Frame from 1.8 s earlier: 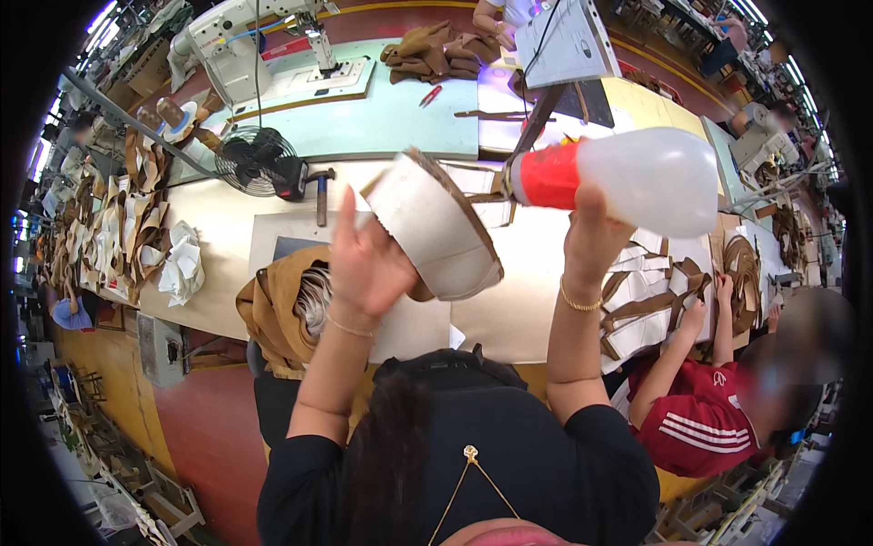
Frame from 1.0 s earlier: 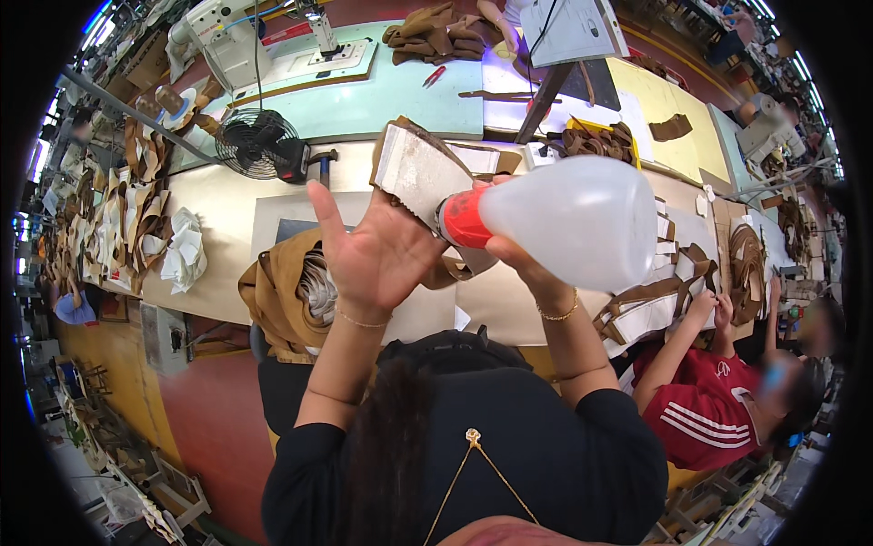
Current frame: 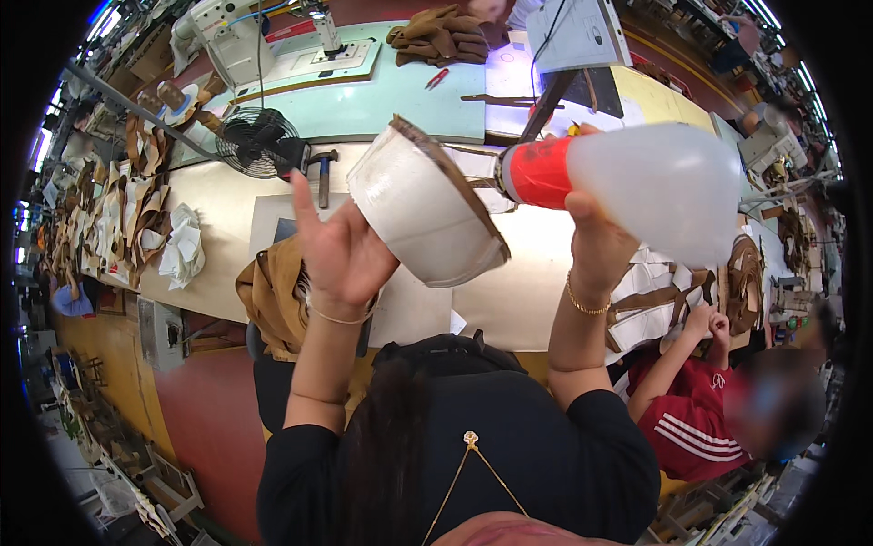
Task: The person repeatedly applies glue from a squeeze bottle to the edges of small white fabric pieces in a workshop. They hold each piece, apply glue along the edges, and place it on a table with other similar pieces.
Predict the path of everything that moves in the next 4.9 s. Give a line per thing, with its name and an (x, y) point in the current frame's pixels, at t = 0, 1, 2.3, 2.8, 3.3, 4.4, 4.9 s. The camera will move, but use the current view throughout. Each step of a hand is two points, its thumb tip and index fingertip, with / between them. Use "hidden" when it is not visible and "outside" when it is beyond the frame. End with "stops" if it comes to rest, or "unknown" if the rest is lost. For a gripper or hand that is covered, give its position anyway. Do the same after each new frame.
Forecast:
translucent glue bottle with red band: (625, 184) (592, 164) (540, 233) (577, 226) (553, 217) (637, 164) (583, 245)
white fabric strip with brown trim: (427, 205) hidden (420, 201) (417, 197) (425, 212) (431, 209) (423, 230)
right hand: (565, 186)/(603, 137) (532, 169)/(547, 143) (481, 261)/(491, 204) (496, 265)/(503, 195) (486, 204)/(519, 145) (591, 159)/(606, 139) (527, 243)/(549, 180)

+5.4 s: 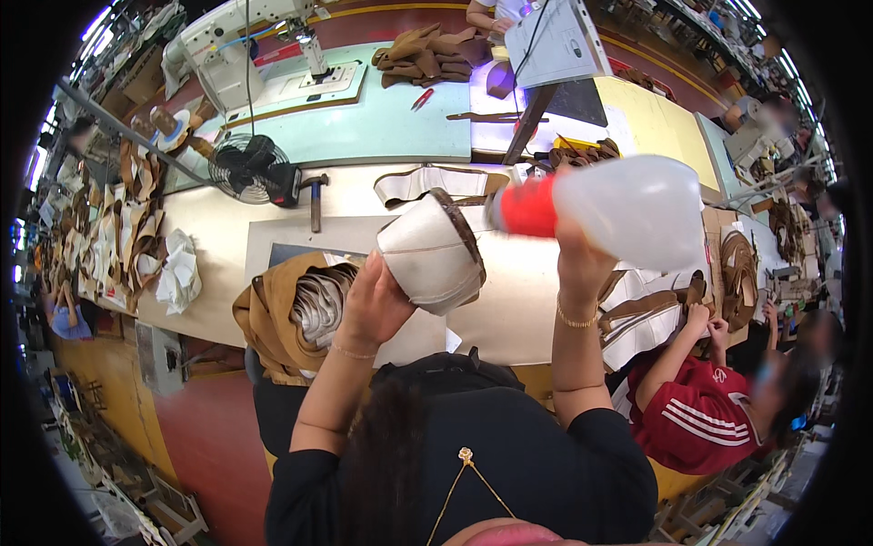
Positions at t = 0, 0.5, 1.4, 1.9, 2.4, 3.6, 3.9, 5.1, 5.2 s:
translucent glue bottle with red band: (600, 209) (539, 246) (580, 215) (620, 229) (568, 204) (539, 201) (541, 220) (586, 251) (551, 292)
white fabric strip with brown trim: (431, 253) (420, 223) (426, 240) (406, 237) (416, 269) (428, 242) (415, 239) (427, 244) (426, 246)
left hand: (358, 246)/(421, 230) (348, 219)/(441, 201) (312, 212)/(417, 190) (337, 219)/(395, 201) (314, 247)/(401, 230) (326, 225)/(455, 211) (311, 223)/(438, 197) (307, 240)/(422, 216) (310, 229)/(423, 211)
right hand: (526, 223)/(546, 183) (477, 253)/(491, 217) (527, 231)/(549, 199) (582, 235)/(614, 186) (499, 221)/(515, 192) (471, 241)/(482, 197) (464, 259)/(481, 197) (514, 252)/(529, 208) (502, 259)/(512, 218)

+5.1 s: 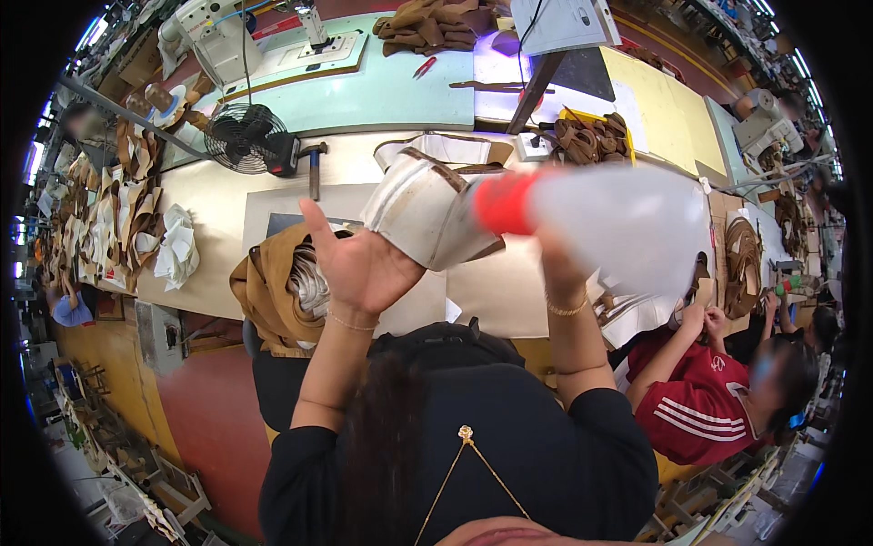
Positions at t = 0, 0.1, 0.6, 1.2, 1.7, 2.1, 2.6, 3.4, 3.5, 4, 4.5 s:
translucent glue bottle with red band: (593, 221) (555, 263) (542, 156) (582, 138) (553, 195) (567, 123) (521, 194) (594, 191) (596, 208) (520, 273) (594, 182)
white fabric strip with brown trim: (426, 210) (425, 212) (418, 209) (410, 228) (417, 210) (418, 221) (401, 190) (403, 191) (415, 203) (403, 199) (420, 208)
left hand: (301, 207)/(421, 182) (303, 196)/(422, 176) (288, 223)/(404, 184) (280, 245)/(391, 199) (297, 213)/(413, 178) (298, 231)/(406, 192) (305, 216)/(425, 173) (288, 204)/(393, 153) (315, 195)/(412, 162) (311, 208)/(427, 172) (310, 218)/(426, 181)
right hand: (517, 219)/(533, 174) (504, 227)/(516, 185) (489, 174)/(500, 150) (514, 180)/(543, 136) (497, 183)/(515, 158) (513, 150)/(526, 125) (453, 235)/(463, 183) (510, 214)/(534, 156) (501, 224)/(527, 158) (481, 230)/(483, 188) (515, 195)/(522, 157)

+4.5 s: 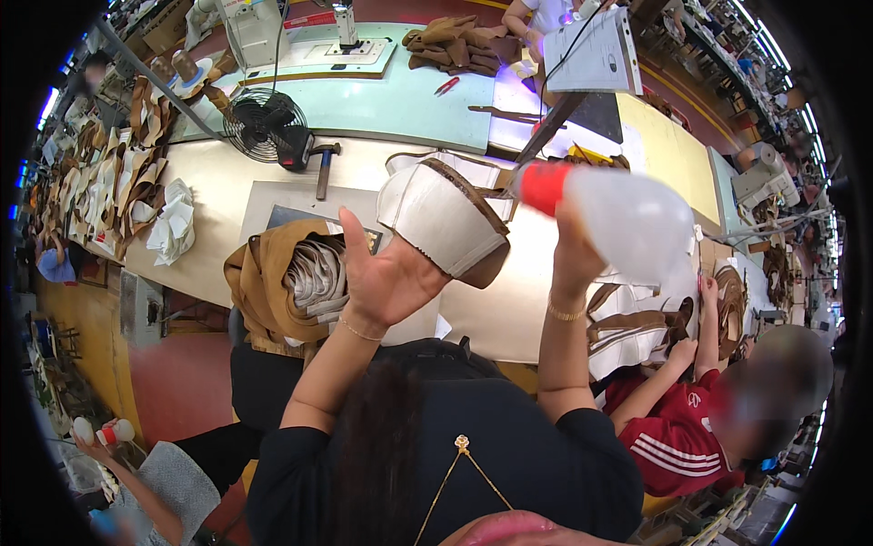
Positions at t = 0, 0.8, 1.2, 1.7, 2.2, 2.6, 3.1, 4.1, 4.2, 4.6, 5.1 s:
translucent glue bottle with red band: (607, 214) (608, 219) (590, 256) (597, 207) (603, 180) (609, 234) (577, 195) (579, 222) (575, 249) (658, 208) (588, 237)
white fabric strip with brown trim: (442, 217) (445, 228) (441, 229) (442, 241) (449, 237) (454, 235) (460, 237) (438, 209) (440, 207) (475, 221) (451, 223)
left hand: (333, 209)/(449, 192) (331, 216)/(435, 203) stops
right hand: (533, 217)/(545, 183) (545, 230)/(563, 200) (525, 236)/(542, 211) (532, 213)/(552, 186) (532, 199)/(553, 169) (536, 230)/(564, 196) (511, 217)/(530, 187) (494, 260)/(516, 207) (494, 254)/(518, 206) (628, 204)/(644, 186) (611, 255)/(561, 233)

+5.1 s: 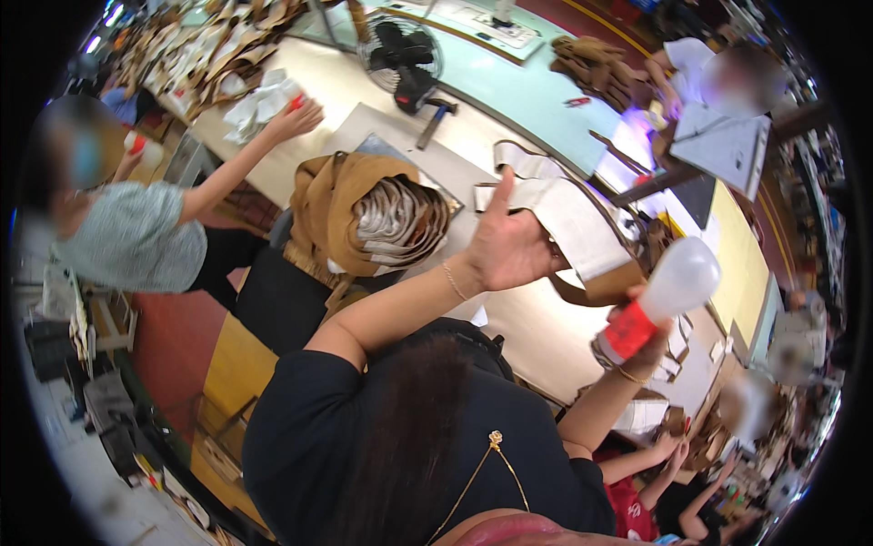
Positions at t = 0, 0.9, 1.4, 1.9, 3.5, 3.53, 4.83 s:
translucent glue bottle with red band: (659, 300) (614, 300) (597, 265) (601, 279) (563, 277) (561, 276) (674, 250)
white fabric strip with brown trim: (573, 232) (541, 251) (533, 251) stops
white fabric strip with brown trim: hidden hidden hidden hidden (406, 213) (403, 209) (478, 215)
left hand: (505, 171)/(586, 200) (476, 265)/(476, 247) (472, 286)/(479, 270) (439, 207)/(428, 208) (392, 203)/(392, 207) (394, 203)/(394, 205) (483, 175)/(493, 170)
right hand: (673, 325)/(636, 285) (612, 300)/(607, 298) (595, 264)/(589, 270) (600, 281)/(595, 273) (558, 280)/(549, 277) (559, 278)/(548, 276) (645, 250)/(670, 213)

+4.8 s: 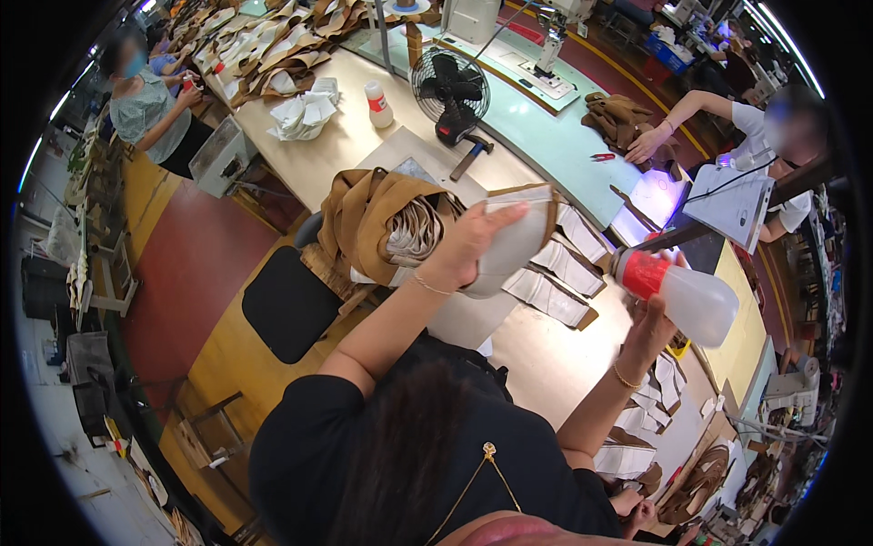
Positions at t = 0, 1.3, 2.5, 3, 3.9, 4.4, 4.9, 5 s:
translucent glue bottle with red band: (678, 293) (669, 285) (692, 323) (718, 286) (710, 294) (721, 261) (670, 287) (656, 299)
white fabric strip with brown trim: (510, 242) (551, 250) (563, 259) (563, 219) (552, 248) (559, 256) (573, 238) (573, 230)
left hand: (521, 206)/(529, 205) (511, 212)/(564, 231) (503, 202)/(571, 227) (501, 147)/(572, 186) (516, 275)/(541, 230) (539, 308)/(558, 249) (535, 283)/(563, 247) (537, 281)/(562, 251)
right hand: (653, 290)/(677, 261) (617, 265)/(644, 250) (648, 299)/(674, 280) (679, 264)/(700, 261) (663, 279)/(681, 263) (694, 255)/(698, 242) (618, 278)/(653, 261) (607, 274)/(645, 250)

